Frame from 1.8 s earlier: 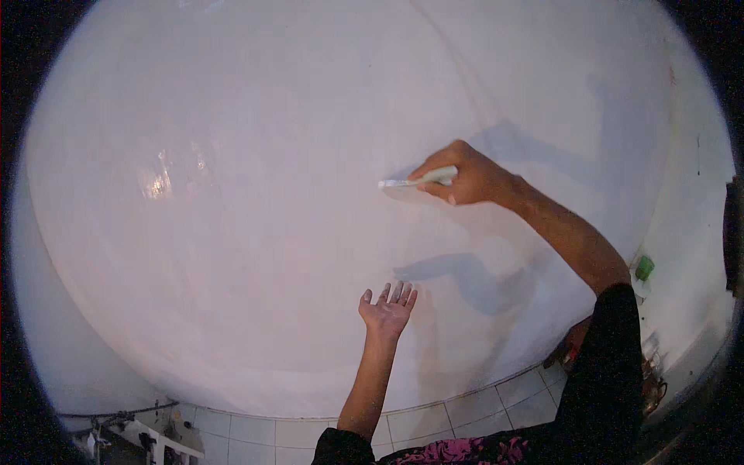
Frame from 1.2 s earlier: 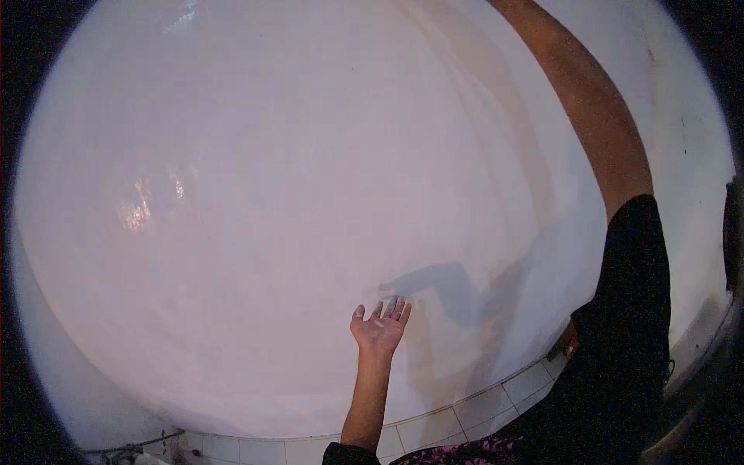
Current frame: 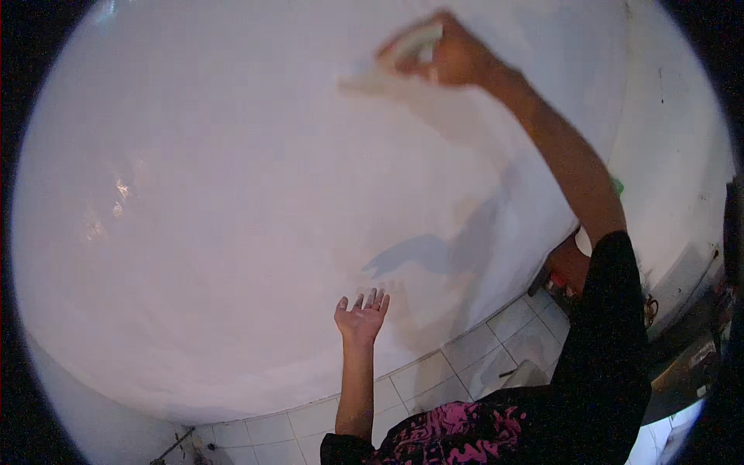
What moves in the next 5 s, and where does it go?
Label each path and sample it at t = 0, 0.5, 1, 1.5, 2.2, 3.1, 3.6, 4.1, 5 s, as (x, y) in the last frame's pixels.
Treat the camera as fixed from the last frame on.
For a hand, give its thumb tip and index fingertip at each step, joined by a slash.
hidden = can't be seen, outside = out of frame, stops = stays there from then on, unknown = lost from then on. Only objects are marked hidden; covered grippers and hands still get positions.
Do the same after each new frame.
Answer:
wide paintbrush with pale handle: (389, 64) (428, 96) (422, 256) (415, 10) outside (436, 27) outside (425, 191) (363, 108)
right hand: (398, 72)/(384, 57) (435, 115)/(429, 98) (439, 264)/(423, 250) (419, 10)/(414, 1) outside (441, 29)/(435, 19) outside (446, 197)/(430, 187) (367, 131)/(359, 118)

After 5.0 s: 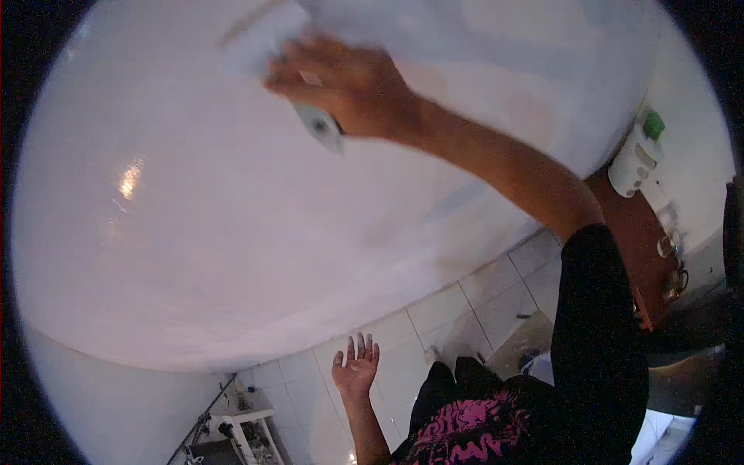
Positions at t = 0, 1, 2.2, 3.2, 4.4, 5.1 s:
wide paintbrush with pale handle: (285, 70) (566, 379) (540, 377) (539, 370) (537, 361) (533, 366)
left hand: (341, 353)/(352, 338) (368, 434)/(377, 428) outside outside outside outside
right hand: (303, 105)/(279, 91) (581, 381)/(577, 377) (544, 379)/(545, 380) (537, 374)/(540, 371) (534, 366)/(540, 359) (536, 373)/(534, 365)

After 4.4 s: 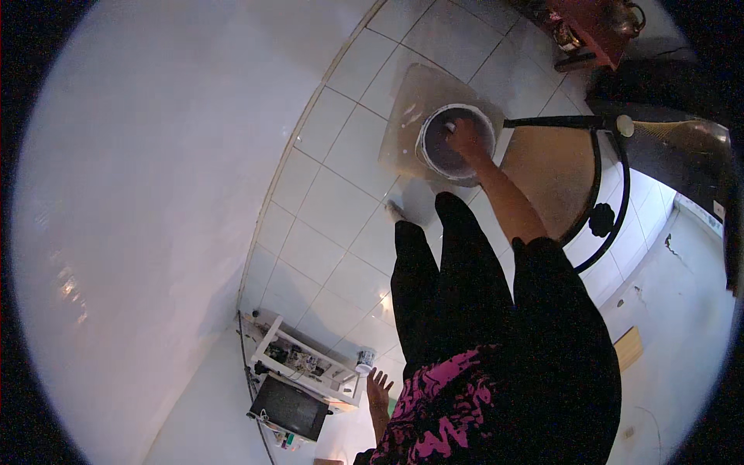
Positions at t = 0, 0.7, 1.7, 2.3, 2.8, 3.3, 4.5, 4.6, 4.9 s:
wide paintbrush with pale handle: (450, 128) (449, 136) (456, 142) (456, 137) (469, 133) (483, 133) (498, 137) (502, 136) (537, 134)
left hand: (370, 375)/(374, 367) (378, 384)/(379, 373) (379, 378)/(383, 368) (384, 375)/(388, 365) (388, 371)/(392, 361) (363, 331)/(365, 320) (404, 179)/(426, 170) (403, 169)/(428, 159) (427, 135)/(466, 117)
right hand: (449, 136)/(453, 123) (458, 145)/(450, 135) (456, 149)/(454, 138) (455, 132)/(466, 119) (466, 131)/(469, 127) (496, 124)/(495, 123) (526, 122)/(520, 121) (537, 121)/(526, 122) (588, 116)/(565, 115)

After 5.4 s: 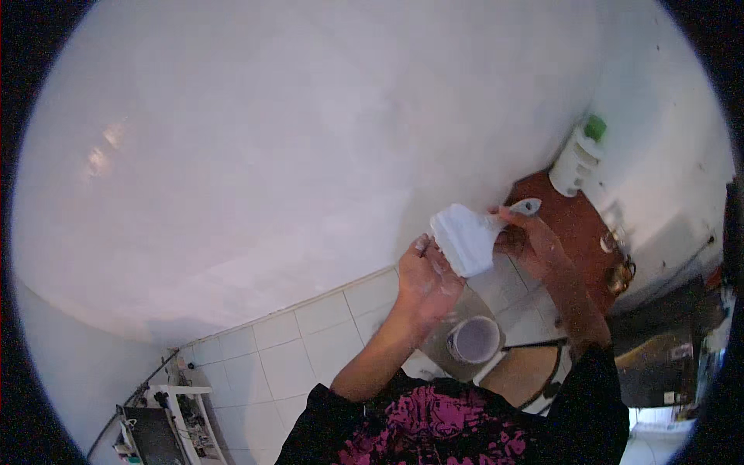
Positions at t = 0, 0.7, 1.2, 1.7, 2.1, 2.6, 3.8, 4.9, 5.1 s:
wide paintbrush with pale handle: (477, 232) outside outside outside hidden hidden hidden outside outside
left hand: (430, 235)/(453, 221) (288, 116)/(312, 101) (319, 130)/(343, 120) (319, 133)/(342, 120) (316, 130)/(341, 117) (325, 135)/(348, 123) (330, 142)/(350, 135) (326, 143)/(344, 139) (325, 145)/(345, 139)
right hand: (505, 215)/(490, 210) outside unknown

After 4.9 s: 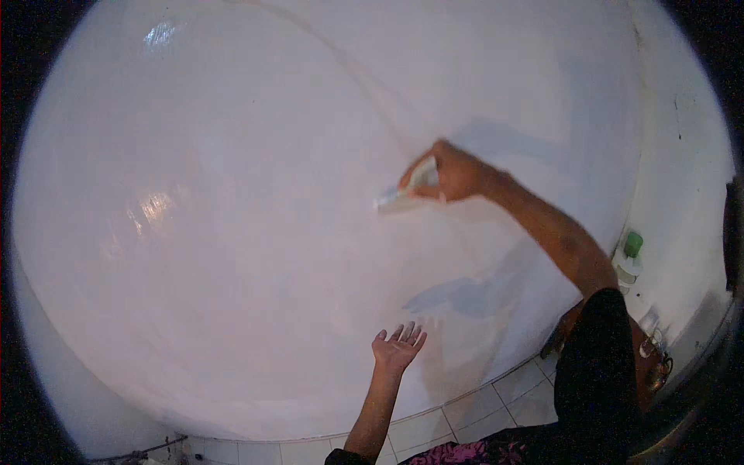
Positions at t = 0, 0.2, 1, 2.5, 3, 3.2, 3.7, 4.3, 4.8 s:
wide paintbrush with pale handle: (407, 189) (414, 81) (430, 320) (398, 295) (396, 236) (394, 208) (398, 309) (374, 209) (384, 334)
left hand: (385, 332)/(402, 326) (384, 333)/(403, 326) (375, 362)/(390, 355) (375, 364)/(390, 356) (372, 369)/(388, 359) (373, 372)/(387, 362) (372, 376)/(386, 366) (367, 388)/(380, 377) (361, 391)/(374, 380)
right hand: (418, 192)/(408, 184) (418, 95)/(410, 84) (441, 335)/(429, 325) (418, 299)/(402, 295) (395, 129)/(383, 118) (404, 233)/(393, 223) (412, 312)/(399, 308) (382, 235)/(370, 222) (401, 348)/(394, 342)

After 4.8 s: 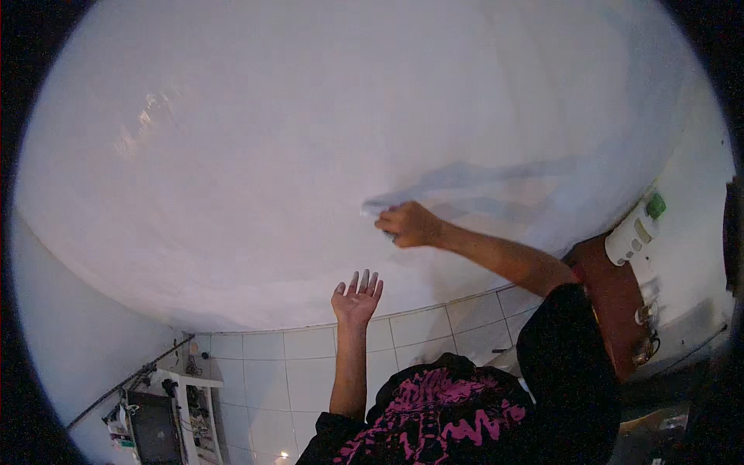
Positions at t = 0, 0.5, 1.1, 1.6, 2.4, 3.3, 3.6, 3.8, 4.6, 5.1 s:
wide paintbrush with pale handle: (375, 215) (385, 202) (400, 183) (467, 331) (495, 395) (496, 391) (497, 396) (500, 400) (523, 398) (499, 231)
left hand: (343, 284)/(359, 271) (338, 288)/(353, 275) (340, 287)/(358, 278) (331, 294)/(348, 297) (338, 280)/(347, 292) (343, 277)/(354, 289) (344, 279)/(357, 290) (345, 281)/(358, 292) (500, 348)/(508, 363) (436, 202)/(471, 219)
right hand: (394, 235)/(386, 226) outside (408, 210)/(397, 201) (472, 335)/(472, 333) (494, 390)/(492, 395) (497, 392)/(499, 392) (499, 399)/(500, 397) (499, 402)/(502, 401) (537, 421)/(534, 414) (534, 229)/(522, 222)

